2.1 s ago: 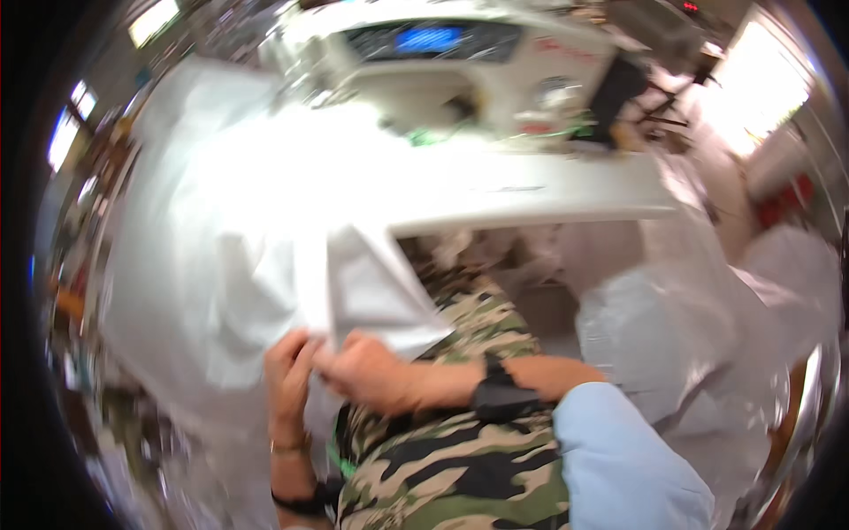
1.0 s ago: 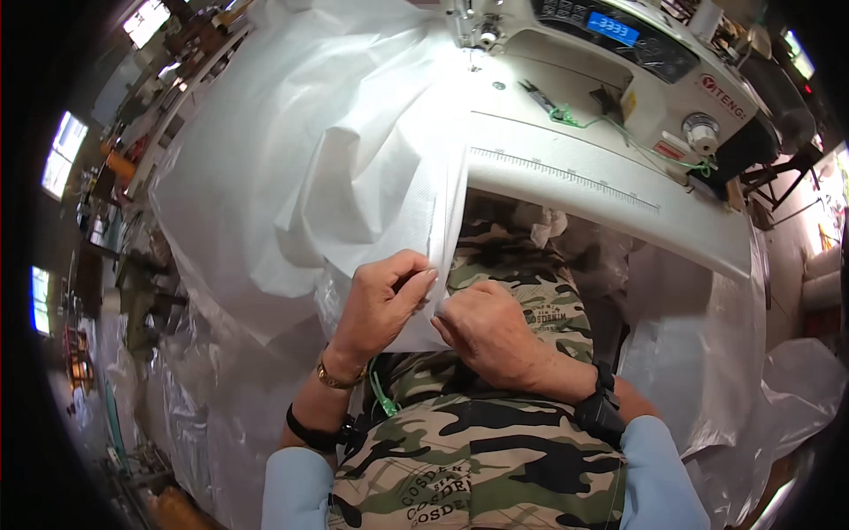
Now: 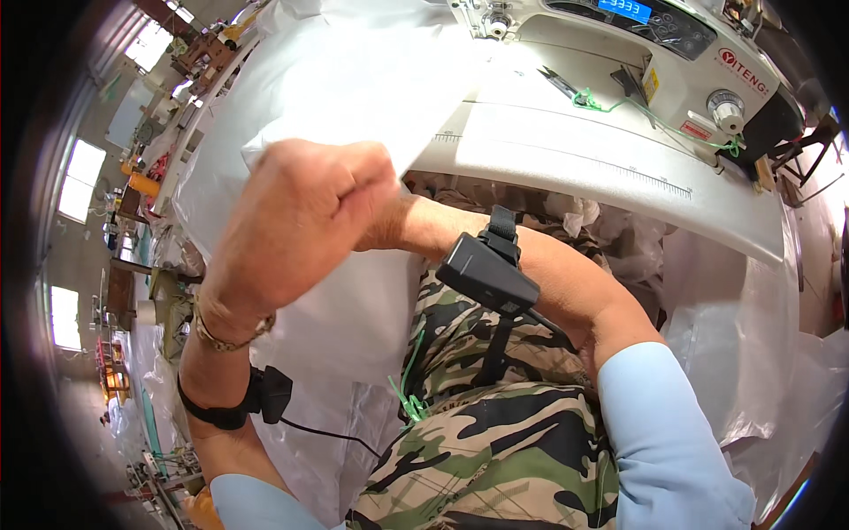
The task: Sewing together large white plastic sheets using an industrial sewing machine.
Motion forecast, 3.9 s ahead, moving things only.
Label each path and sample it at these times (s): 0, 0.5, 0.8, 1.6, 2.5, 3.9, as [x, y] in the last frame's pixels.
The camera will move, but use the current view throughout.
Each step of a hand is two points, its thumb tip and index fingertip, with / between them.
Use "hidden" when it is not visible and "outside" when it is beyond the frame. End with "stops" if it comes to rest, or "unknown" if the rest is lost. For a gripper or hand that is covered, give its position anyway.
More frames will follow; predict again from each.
large white plastic sheet with clear liner: [332, 119] [333, 188] [334, 215] [333, 213] [333, 186] [334, 129]
left hand: [389, 185]/[369, 191] [430, 276]/[431, 282] [438, 287]/[441, 288] [423, 294]/[425, 266] [432, 286]/[438, 264] [471, 126]/[460, 133]
right hand: [305, 228]/[295, 211] [457, 240]/[450, 227] [458, 273]/[445, 262] [443, 254]/[438, 244] [465, 177]/[469, 138] [479, 115]/[483, 92]

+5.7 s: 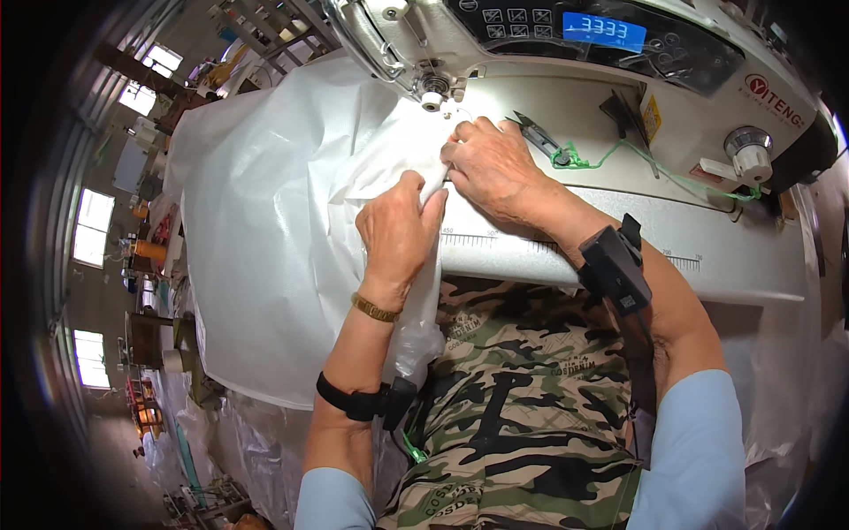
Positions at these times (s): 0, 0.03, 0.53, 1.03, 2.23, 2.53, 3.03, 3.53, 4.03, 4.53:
large white plastic sheet with clear liner: [299, 225] [300, 225] [296, 221] [285, 210] [277, 227] [277, 222] [275, 231] [273, 226] [277, 236] [286, 271]
left hand: [435, 198]/[418, 191] [434, 198]/[419, 192] [416, 200]/[417, 199] [415, 202]/[423, 197] [432, 158]/[426, 156] [436, 157]/[432, 153] [429, 157]/[425, 159] [426, 168]/[427, 157] [427, 158]/[424, 159] [443, 342]/[402, 293]
right hand: [455, 168]/[449, 161] [455, 169]/[451, 160] [454, 165]/[446, 160] [458, 168]/[446, 162] [451, 166]/[455, 151] [453, 128]/[461, 120] [457, 104]/[463, 103] [458, 105]/[466, 107] [445, 116]/[466, 116] [473, 168]/[480, 163]

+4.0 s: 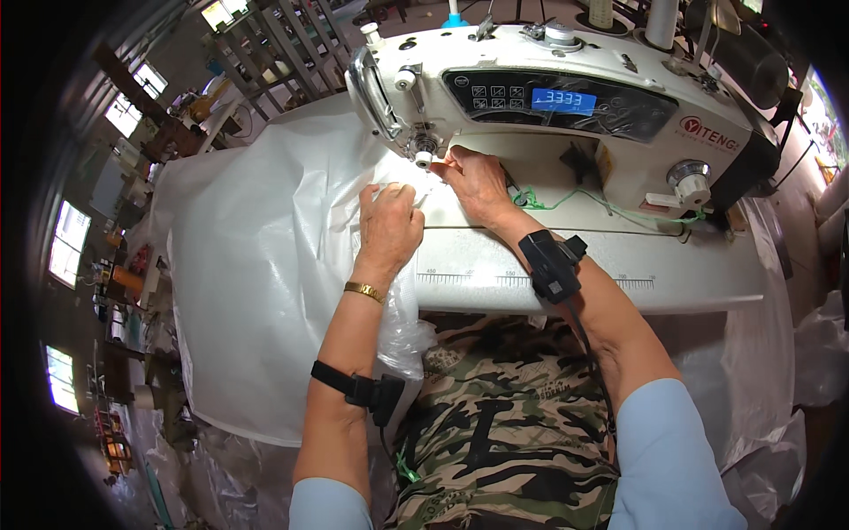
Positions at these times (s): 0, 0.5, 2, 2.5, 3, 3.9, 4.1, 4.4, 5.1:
large white plastic sheet with clear liner: [272, 272] [280, 305] [326, 338] [335, 329] [368, 351] [322, 277] [290, 284] [286, 307] [292, 295]
left hand: [410, 206]/[407, 207] [427, 372]/[390, 327] [328, 365]/[320, 348] [360, 355]/[367, 343] [421, 353]/[428, 346] [335, 325]/[324, 319] [284, 347]/[281, 329] [265, 388]/[272, 355] [224, 365]/[238, 321]
right hand: [427, 169]/[444, 169] [453, 215]/[459, 210] [433, 377]/[421, 357] [427, 369]/[429, 361] [807, 361]/[807, 371] [522, 349]/[542, 321] [461, 356]/[458, 357] [438, 398]/[436, 402] [418, 370]/[412, 361]

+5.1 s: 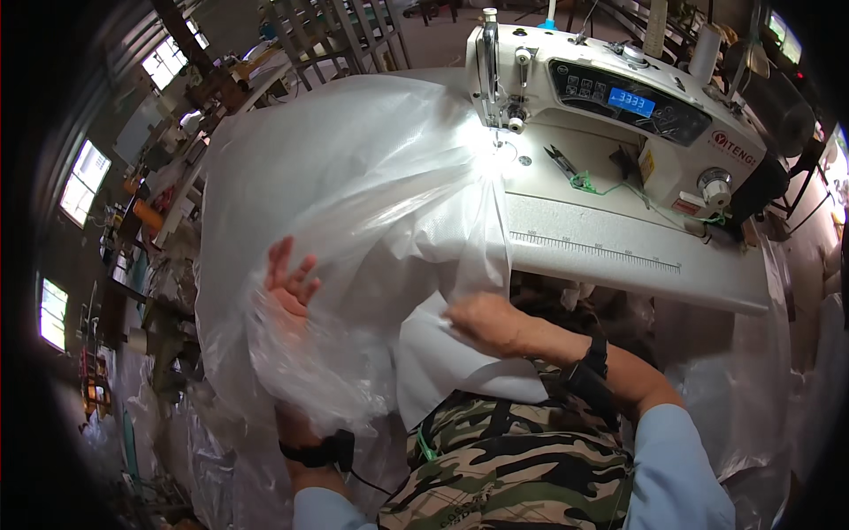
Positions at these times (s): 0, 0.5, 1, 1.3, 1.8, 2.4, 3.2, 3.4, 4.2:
large white plastic sheet with clear liner: [352, 232] [340, 232] [349, 260] [358, 265] [360, 264] [365, 273] [367, 270] [370, 271] [370, 301]
left hand: [264, 287]/[289, 247] [213, 300]/[246, 234] [364, 408]/[355, 388] [369, 441]/[367, 415] [363, 453]/[369, 442] [467, 353]/[451, 299] [460, 327]/[456, 334] [457, 321]/[454, 329] [486, 342]/[479, 342]
right hand: [455, 332]/[450, 322] [430, 171]/[426, 181] [424, 386]/[426, 395] [456, 373]/[455, 380] [459, 390]/[466, 395] [450, 435]/[457, 420] [485, 321]/[491, 309] [492, 329]/[494, 315] [479, 382]/[490, 383]

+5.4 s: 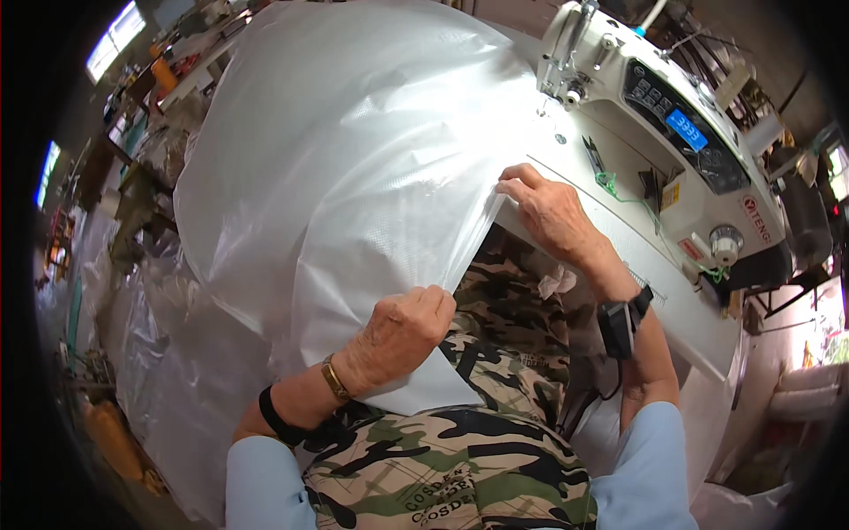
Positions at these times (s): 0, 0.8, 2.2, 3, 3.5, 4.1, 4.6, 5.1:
large white plastic sheet with clear liner: [358, 192] [369, 166] [395, 133] [380, 170] [376, 205] [376, 224] [373, 232] [364, 233]
left hand: [431, 314]/[433, 314] [420, 311]/[440, 277] [500, 149]/[505, 144] [411, 250]/[404, 249] [406, 266]/[426, 282] [417, 327]/[407, 303] [397, 333]/[392, 303] [385, 338]/[390, 339]
right hand: [522, 204]/[507, 191] [514, 162]/[514, 150] [520, 157]/[514, 143] [443, 304]/[444, 294] [415, 333]/[403, 334] [387, 395]/[381, 381] [414, 371]/[421, 355] [472, 309]/[469, 305]

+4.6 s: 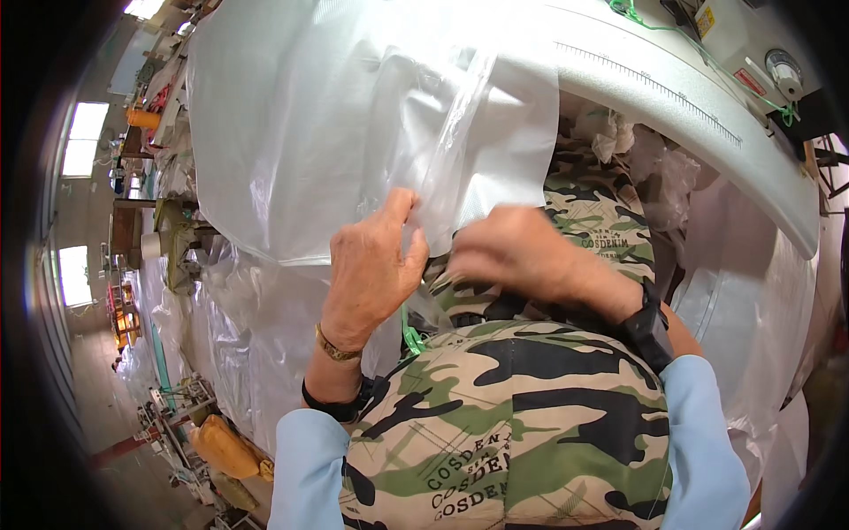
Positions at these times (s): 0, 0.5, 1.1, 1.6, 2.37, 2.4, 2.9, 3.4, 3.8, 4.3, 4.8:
large white plastic sheet with clear liner: [365, 132] [359, 140] [335, 156] [332, 136] [341, 140] [338, 132] [325, 64] [332, 77] [337, 138] [340, 169] [349, 182]
left hand: [427, 235]/[412, 203] [406, 242]/[413, 242] [422, 267]/[434, 266] [432, 275]/[440, 265] [430, 260]/[418, 272] [425, 261]/[414, 272] [320, 249]/[319, 231] [415, 289]/[421, 280] [430, 284]/[431, 283] [441, 271]/[446, 282] [443, 273]/[450, 288]
right hand: [460, 274]/[466, 255] [519, 189]/[515, 187] [457, 293]/[460, 285] [442, 302]/[462, 303] [442, 307]/[450, 295] [438, 308]/[450, 295] [444, 135]/[475, 92] [404, 239]/[387, 223] [459, 229]/[444, 228] [438, 238]/[452, 260] [424, 240]/[441, 262]

